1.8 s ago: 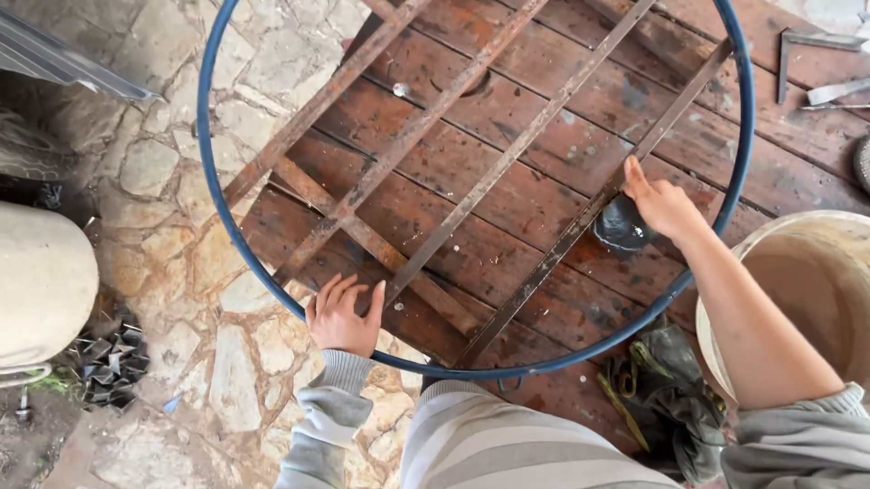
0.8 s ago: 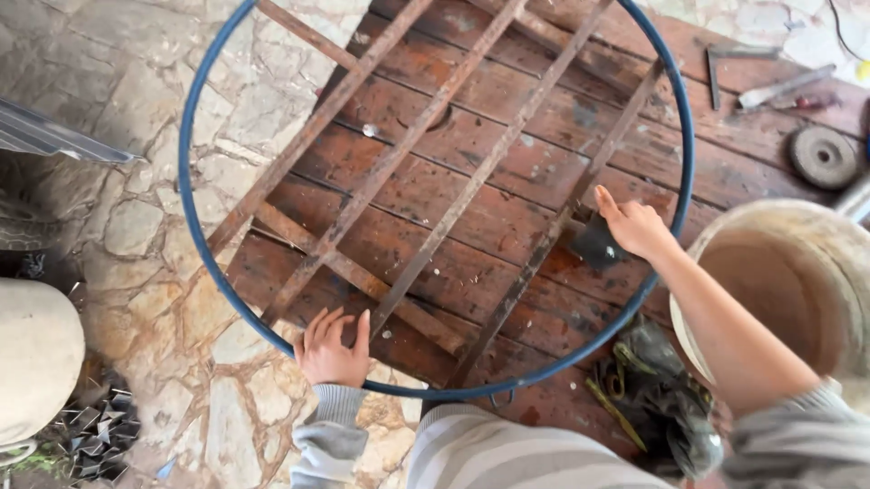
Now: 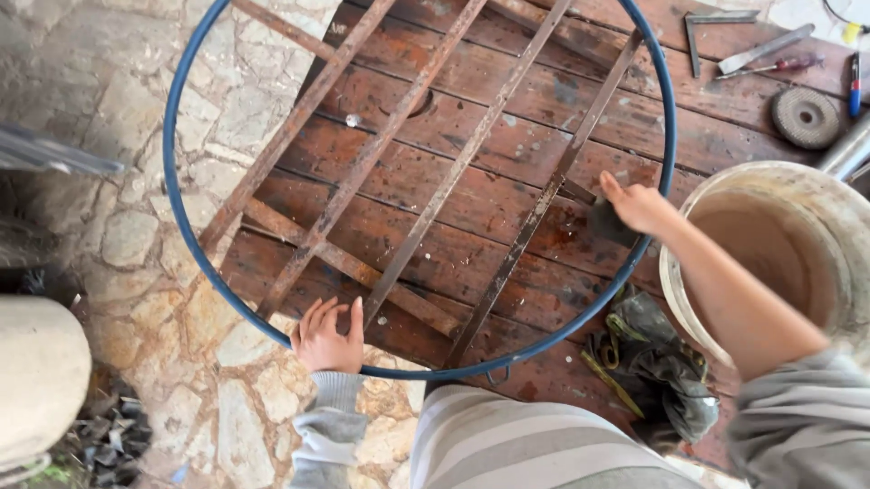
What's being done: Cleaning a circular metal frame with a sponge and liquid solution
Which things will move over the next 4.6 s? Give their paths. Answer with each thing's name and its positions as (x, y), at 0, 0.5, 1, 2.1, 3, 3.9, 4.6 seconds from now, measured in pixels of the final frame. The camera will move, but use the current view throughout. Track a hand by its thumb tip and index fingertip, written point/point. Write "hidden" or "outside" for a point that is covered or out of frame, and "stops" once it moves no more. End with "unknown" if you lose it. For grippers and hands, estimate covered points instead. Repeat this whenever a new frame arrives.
black scouring pad: (613, 221) (611, 225) (612, 229) (585, 212) (583, 202) (601, 220) (586, 206)
right hand: (605, 201)/(602, 189) (599, 191)/(601, 191) (601, 184)/(602, 179) (584, 189)/(598, 179) (581, 210)/(585, 190) (595, 217)/(612, 207) (578, 202)/(590, 185)

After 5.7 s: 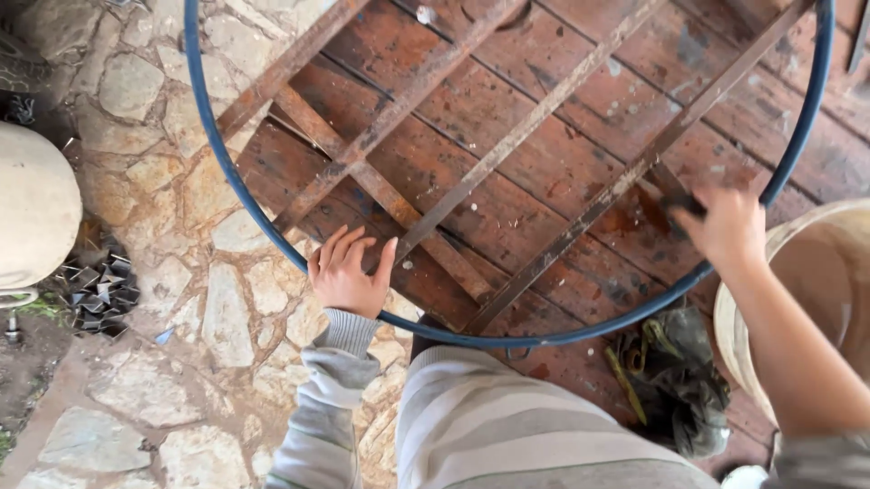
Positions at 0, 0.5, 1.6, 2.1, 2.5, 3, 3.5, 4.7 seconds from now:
black scouring pad: (684, 211) (676, 197) (678, 196) (667, 183) (674, 185) (673, 195) (692, 204) (822, 340)
right hand: (676, 210)/(696, 191) (660, 201)/(711, 144) (680, 215)/(725, 138) (662, 208)/(704, 122) (676, 213)/(725, 124) (673, 218)/(710, 127) (697, 235)/(741, 145) (850, 343)/outside

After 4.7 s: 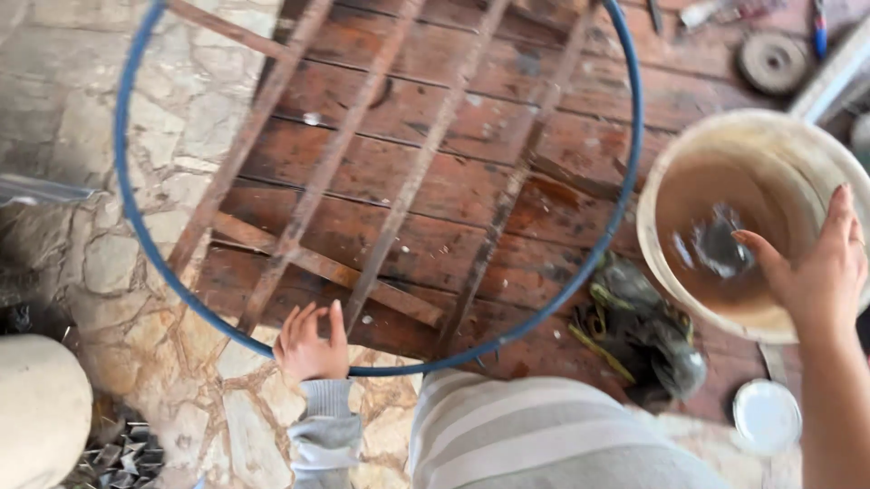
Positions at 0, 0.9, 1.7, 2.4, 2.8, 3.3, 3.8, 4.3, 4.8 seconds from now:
black scouring pad: (720, 242) (720, 242) hidden hidden hidden hidden hidden (724, 248) (773, 234)
dark rag with yellow trim: (639, 333) (631, 299) (567, 216) (573, 217) (573, 210) (526, 280) (614, 327) (635, 335) (635, 335)
right hand: (744, 239)/(849, 189) (662, 267)/(663, 222) (548, 169)/(551, 154) (562, 203)/(566, 151) (553, 189)/(570, 161) (530, 284)/(527, 250) (635, 316)/(645, 291) (699, 261)/(728, 238) (804, 226)/(799, 225)

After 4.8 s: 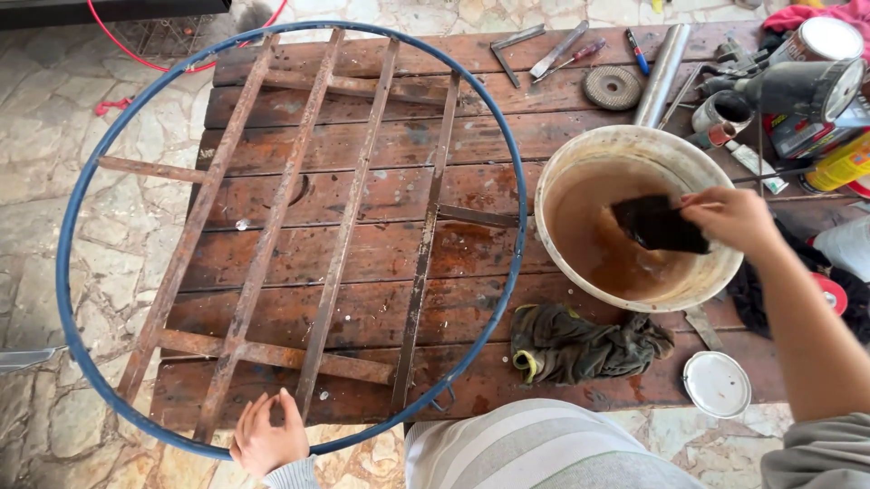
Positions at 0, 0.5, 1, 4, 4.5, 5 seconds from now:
black scouring pad: (661, 224) (669, 225) (660, 218) (471, 212) (470, 217) (487, 207)
right hand: (684, 211)/(681, 211) (701, 209)/(697, 204) (672, 228)/(670, 227) (472, 218)/(484, 224) (464, 248)/(472, 201) (475, 196)/(475, 198)

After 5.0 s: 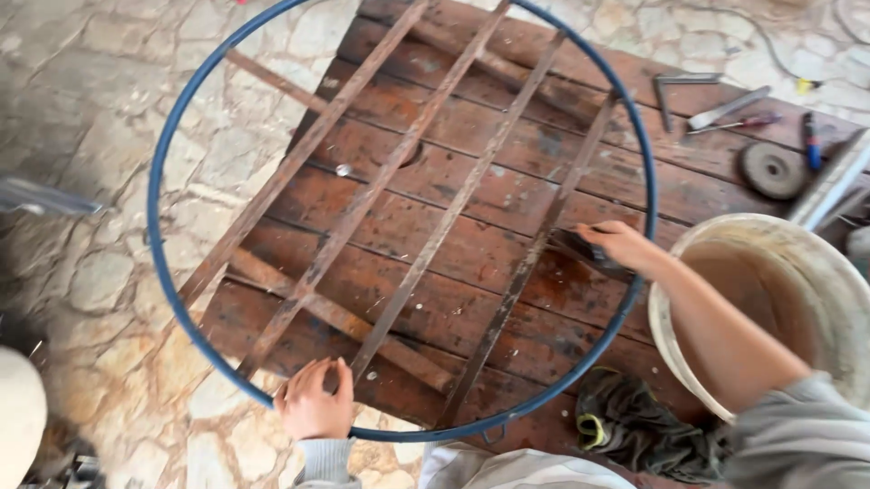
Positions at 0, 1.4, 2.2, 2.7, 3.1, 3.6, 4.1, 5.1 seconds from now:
black scouring pad: (587, 247) (599, 251) (612, 256) (604, 252) (626, 264) (631, 261) (632, 261) (624, 255)
right hand: (580, 231)/(575, 231) (581, 230)/(585, 227) (583, 227)/(588, 242) (592, 235)/(579, 231) (604, 245)/(609, 247) (613, 243)/(616, 241) (620, 242)/(618, 249) (601, 234)/(613, 235)

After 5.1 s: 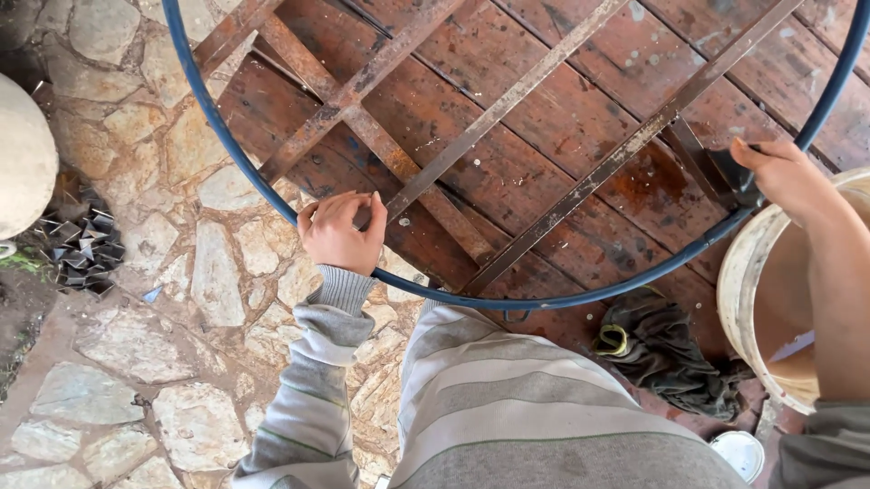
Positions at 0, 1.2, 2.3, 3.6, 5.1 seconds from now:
black scouring pad: (735, 175) (722, 153) (744, 184) (749, 183) (750, 175)
right hand: (727, 140)/(733, 146) (706, 115)/(737, 118) (721, 145)/(741, 149) (725, 149)/(733, 145) (734, 145)/(733, 136)

